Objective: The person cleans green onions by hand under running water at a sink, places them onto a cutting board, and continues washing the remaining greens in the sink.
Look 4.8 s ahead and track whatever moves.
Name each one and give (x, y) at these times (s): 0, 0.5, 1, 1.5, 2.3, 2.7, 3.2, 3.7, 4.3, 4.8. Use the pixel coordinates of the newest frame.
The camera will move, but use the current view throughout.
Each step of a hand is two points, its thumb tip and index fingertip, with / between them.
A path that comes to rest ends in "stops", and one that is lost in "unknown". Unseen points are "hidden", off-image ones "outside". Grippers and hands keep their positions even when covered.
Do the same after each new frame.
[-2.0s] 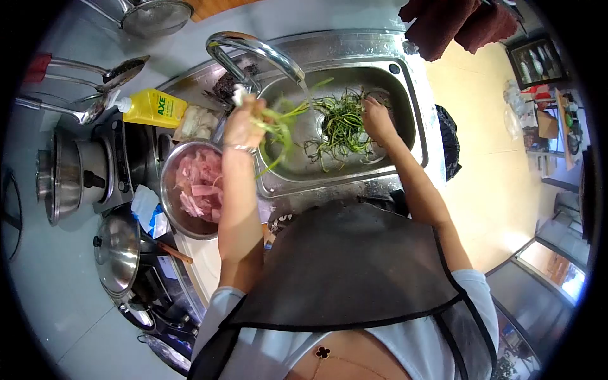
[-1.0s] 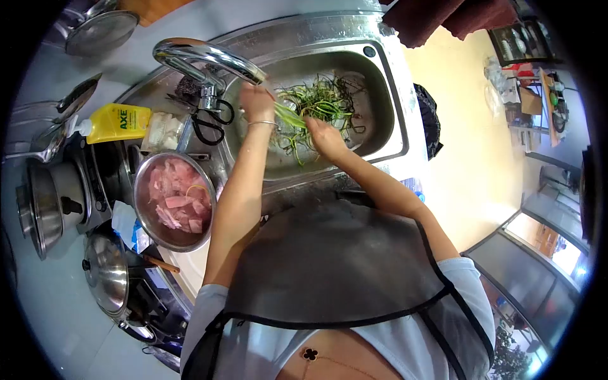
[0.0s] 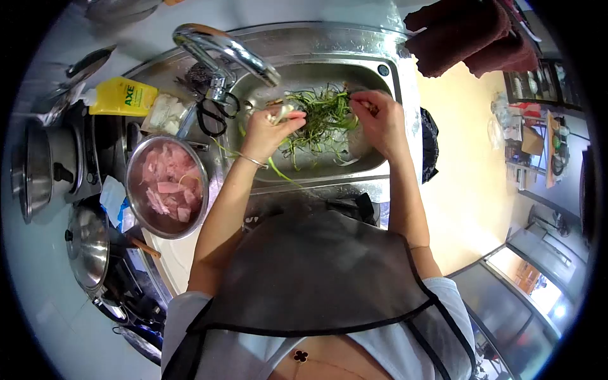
bunch of green onions: (275, 122) (250, 119) (252, 133) (250, 124) (249, 126) (223, 148) (251, 132) (242, 132) (261, 136) (244, 140)
left hand: (303, 122)/(300, 116) (280, 123)/(271, 102) (262, 117)/(270, 112) (269, 122)/(268, 113) (272, 126)/(269, 115) (247, 149)/(246, 134) (275, 142)/(273, 129) (257, 115)/(261, 118) (268, 101)/(273, 109) (277, 122)/(277, 124)
right hand: (359, 103)/(360, 99) (288, 105)/(285, 96) (284, 121)/(277, 113) (295, 96)/(291, 90) (293, 114)/(292, 110) (366, 109)/(369, 105) (276, 112)/(274, 104) (332, 101)/(328, 92) (274, 108)/(277, 103) (321, 82)/(324, 81)

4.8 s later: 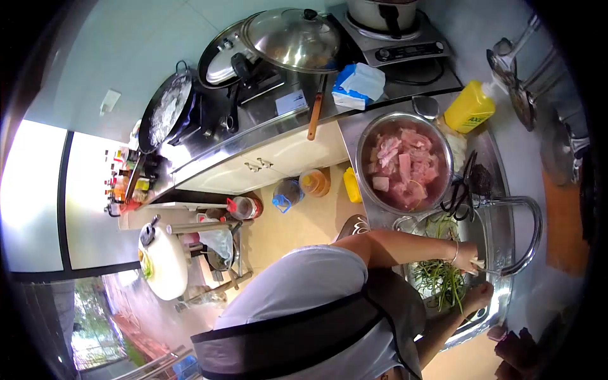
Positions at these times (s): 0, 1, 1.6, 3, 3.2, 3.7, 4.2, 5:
bunch of green onions: (456, 242) (467, 255) (466, 255) (458, 244) (460, 247) (461, 249) (466, 245) (481, 251)
left hand: (473, 270)/(469, 268) (481, 271)/(484, 266) (481, 270)/(480, 263) (475, 257)/(474, 254) (475, 257)/(474, 254) (479, 266)/(478, 263) (489, 263)/(486, 262) (499, 269)/(498, 264)
right hand: (486, 283)/(486, 283) (483, 278)/(489, 275) (482, 273)/(487, 270) (484, 281)/(484, 283) (485, 275)/(491, 272) (479, 272)/(478, 272) (489, 277)/(491, 277) (489, 269)/(499, 268)

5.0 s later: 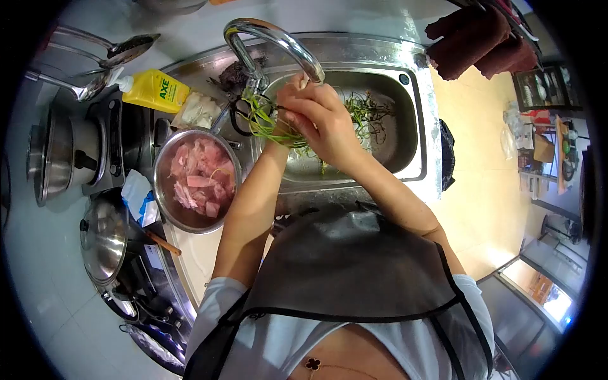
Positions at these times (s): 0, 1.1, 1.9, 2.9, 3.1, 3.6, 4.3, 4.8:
bunch of green onions: (274, 123) (295, 116) (295, 104) (282, 96) (298, 85) (303, 83) (302, 85) (310, 95)
left hand: (317, 82)/(316, 78) (275, 66)/(271, 67) (257, 66)/(264, 64) (251, 65)/(250, 67) (279, 54)/(276, 55) (261, 58)/(269, 58) (270, 55)/(275, 59) (272, 54)/(287, 56)
right hand: (292, 117)/(293, 100) (318, 134)/(312, 132) (315, 116)/(303, 113) (358, 114)/(361, 103) (319, 105)/(323, 105) (368, 113)/(360, 117) (361, 109)/(357, 107) (339, 118)/(334, 117)

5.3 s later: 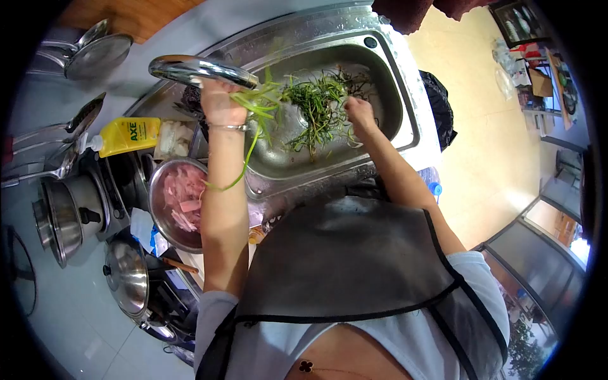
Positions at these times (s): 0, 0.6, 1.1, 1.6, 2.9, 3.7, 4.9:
bunch of green onions: (249, 101) (254, 144) (233, 163) (245, 174) (266, 134) (236, 167) (250, 144)
left hand: (207, 73)/(214, 69) (245, 123)/(254, 121) (235, 144)/(240, 142) (248, 159)/(253, 159) (291, 138)/(281, 131) (240, 142)/(245, 134) (256, 114)/(254, 115)
right hand: (342, 105)/(341, 107) (298, 105)/(293, 102) (313, 87)/(310, 84) (295, 118)/(295, 116) (294, 71)/(287, 86) (348, 93)/(358, 81) (272, 131)/(284, 124)

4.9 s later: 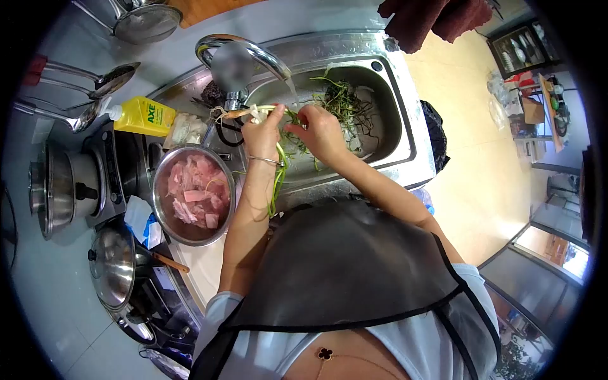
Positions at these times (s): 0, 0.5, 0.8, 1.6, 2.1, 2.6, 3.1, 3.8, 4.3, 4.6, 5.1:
bunch of green onions: (271, 133) (277, 119) (263, 128) (278, 110) (265, 121) (258, 126) (262, 126) (271, 135) (254, 147) (253, 141) (275, 126)
left hand: (281, 107)/(278, 108) (293, 113)/(289, 111) (269, 117)/(265, 120) (290, 101)/(287, 102) (277, 111)/(278, 115) (245, 99)/(261, 96) (269, 100)/(280, 93) (290, 125)/(295, 116) (261, 135)/(266, 140) (260, 130)/(265, 124) (278, 122)/(279, 125)
right hand: (293, 124)/(303, 119) (312, 105)/(317, 108) (378, 71)/(378, 74) (301, 115)/(305, 110) (364, 62)/(360, 62) (326, 113)/(325, 108) (285, 124)/(286, 117) (328, 83)/(326, 81) (370, 87)/(371, 86) (307, 97)/(301, 77) (298, 112)/(296, 110)

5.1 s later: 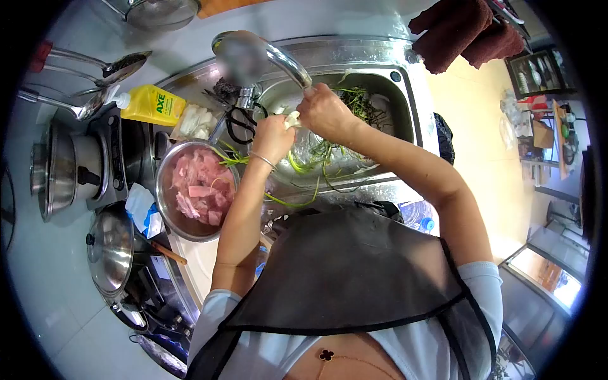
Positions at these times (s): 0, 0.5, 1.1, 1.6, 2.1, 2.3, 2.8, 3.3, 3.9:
bunch of green onions: (289, 131) (289, 128) (284, 127) (279, 140) (287, 133) (289, 132) (294, 127) (289, 128) (280, 125)
left hand: (292, 128)/(293, 131) (296, 123)/(300, 126) (299, 119)/(294, 122) (292, 130)/(294, 132) (301, 130)/(296, 141) (301, 128)/(298, 142) (305, 122)/(298, 135) (285, 131)/(293, 123) (280, 124)/(286, 115)
right hand: (314, 119)/(311, 117) (301, 107)/(299, 95) (310, 108)/(311, 98) (348, 96)/(345, 82) (306, 113)/(301, 104) (307, 108)/(308, 96) (324, 93)/(326, 92) (323, 109)/(318, 100) (317, 117)/(314, 121)

